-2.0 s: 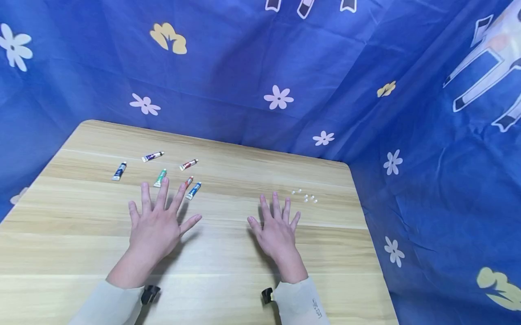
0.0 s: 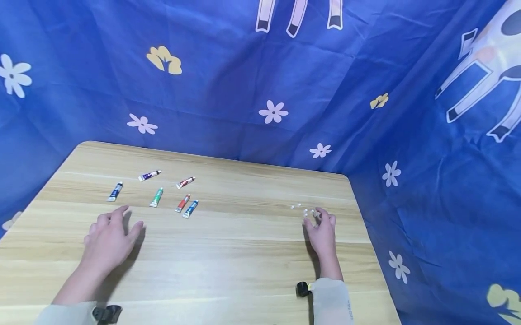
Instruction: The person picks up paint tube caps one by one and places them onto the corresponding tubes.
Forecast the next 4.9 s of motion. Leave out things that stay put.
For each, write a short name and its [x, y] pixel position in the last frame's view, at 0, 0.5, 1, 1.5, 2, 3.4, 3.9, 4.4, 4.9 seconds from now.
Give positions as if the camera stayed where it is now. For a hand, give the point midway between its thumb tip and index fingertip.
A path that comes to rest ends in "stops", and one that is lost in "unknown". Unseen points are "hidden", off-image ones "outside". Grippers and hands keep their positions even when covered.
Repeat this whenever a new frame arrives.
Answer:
dark blue paint tube: [116, 191] [116, 191] [116, 191] [116, 191] [115, 191] [152, 191] [172, 196] [191, 204] [212, 221]
small white cap: [315, 215] [315, 215] [315, 215] [314, 213] [315, 213] [297, 204] [283, 206] [268, 212] [240, 220]
left hand: [117, 212] [96, 210] [90, 198] unknown
right hand: [297, 215] [300, 218] [300, 216] [302, 215] [303, 216] [284, 208] [270, 209] [255, 214] [226, 224]

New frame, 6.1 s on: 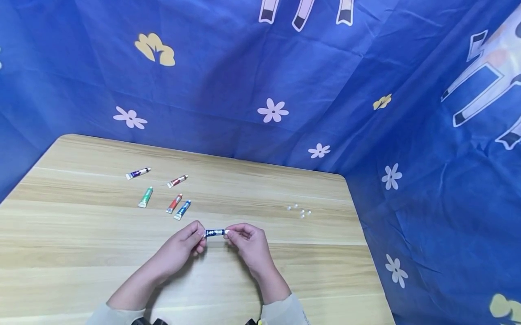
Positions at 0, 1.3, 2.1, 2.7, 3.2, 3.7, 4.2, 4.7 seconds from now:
left hand: [190, 237] [191, 243] [193, 244] [196, 246] [197, 247] [204, 245] [205, 242] [205, 238]
right hand: [212, 233] [210, 237] [213, 239] [214, 241] [214, 243] [216, 236] [220, 235] [237, 227]

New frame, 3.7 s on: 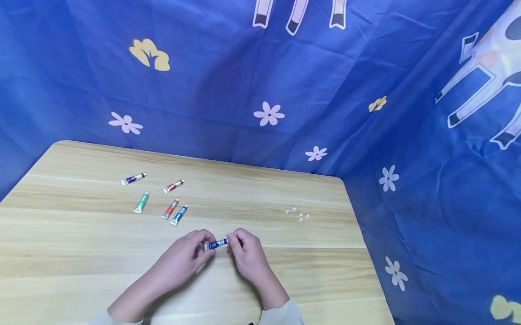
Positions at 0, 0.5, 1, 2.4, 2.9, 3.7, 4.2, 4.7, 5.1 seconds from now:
dark blue paint tube: [216, 244] [218, 242] [219, 238] [222, 201] [221, 193] stops
small white cap: hidden [230, 240] [230, 235] [230, 200] [231, 193] stops
small white cap: [300, 219] [300, 219] [300, 219] [301, 218] [301, 218] [300, 216] [293, 215] [286, 215] [278, 220]
left hand: [201, 250] [201, 247] [202, 243] [202, 203] [204, 196] [187, 194] [146, 185] [110, 183] [110, 181]
right hand: [213, 241] [216, 239] [234, 231] [286, 220] [285, 220] [285, 220] [282, 218] [273, 217] [265, 222]

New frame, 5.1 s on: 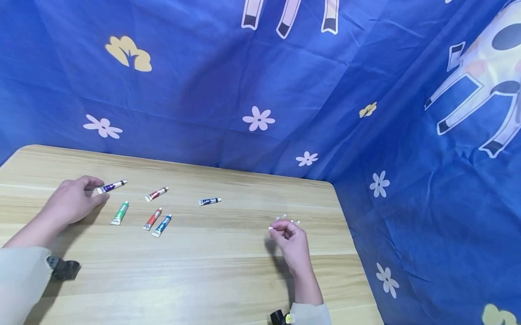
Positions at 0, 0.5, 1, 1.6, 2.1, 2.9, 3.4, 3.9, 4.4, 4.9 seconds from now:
purple paint tube: [112, 187] [110, 188] [111, 188] [126, 196] [153, 208] [191, 226] [207, 239] [207, 240] [208, 241] [210, 245]
small white cap: [270, 228] [264, 239] [257, 239] [251, 238] [238, 241] [222, 244] [224, 237] [223, 239] [223, 240] [225, 245]
left hand: [87, 189] [85, 192] [82, 190] [104, 196] [130, 206] [172, 229] [189, 241] [190, 242] [190, 243] [193, 247]
right hand: [256, 231] [250, 240] [243, 242] [237, 241] [223, 244] [207, 247] [209, 240] [206, 241] [208, 242] [210, 247]

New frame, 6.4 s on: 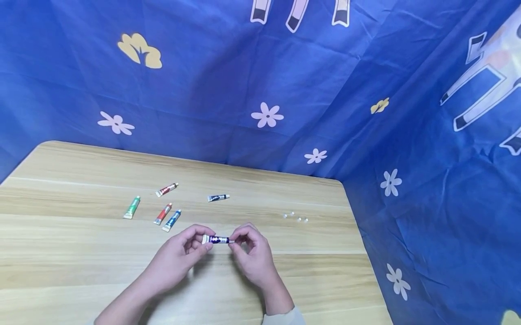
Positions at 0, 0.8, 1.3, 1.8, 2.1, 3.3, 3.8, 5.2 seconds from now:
purple paint tube: [217, 239] [216, 241] [218, 244] [215, 244] [217, 245] [215, 220] [214, 210] [218, 207]
small white cap: [231, 241] [230, 238] [232, 241] hidden hidden [225, 218] [226, 208] [229, 204]
left hand: [200, 242] [200, 244] [201, 251] [201, 247] [201, 250] [197, 224] [200, 213] [131, 203]
right hand: [215, 243] [215, 240] [217, 241] [213, 242] [212, 242] [277, 218] [292, 216] [291, 219]

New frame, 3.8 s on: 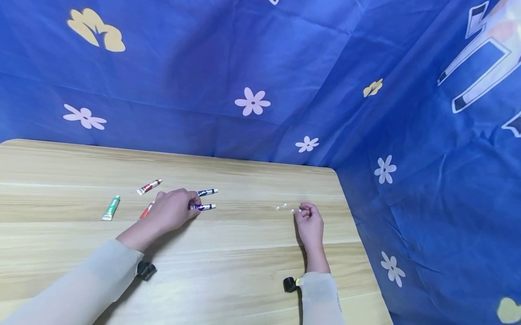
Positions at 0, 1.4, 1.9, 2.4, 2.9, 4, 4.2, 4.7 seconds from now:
green paint tube: [112, 208] [112, 208] [112, 207] [113, 208] [98, 205] [173, 233] [180, 237] [198, 245]
small white cap: [300, 210] [296, 211] [289, 213] [269, 222] [252, 233] [221, 242] [217, 243] [214, 243]
left hand: [186, 211] [109, 205] [96, 209] [90, 211] [76, 208] [156, 236] [165, 239] [181, 248]
right hand: [284, 209] [284, 212] [275, 215] [256, 224] [238, 236] [208, 243] [204, 243] [200, 242]

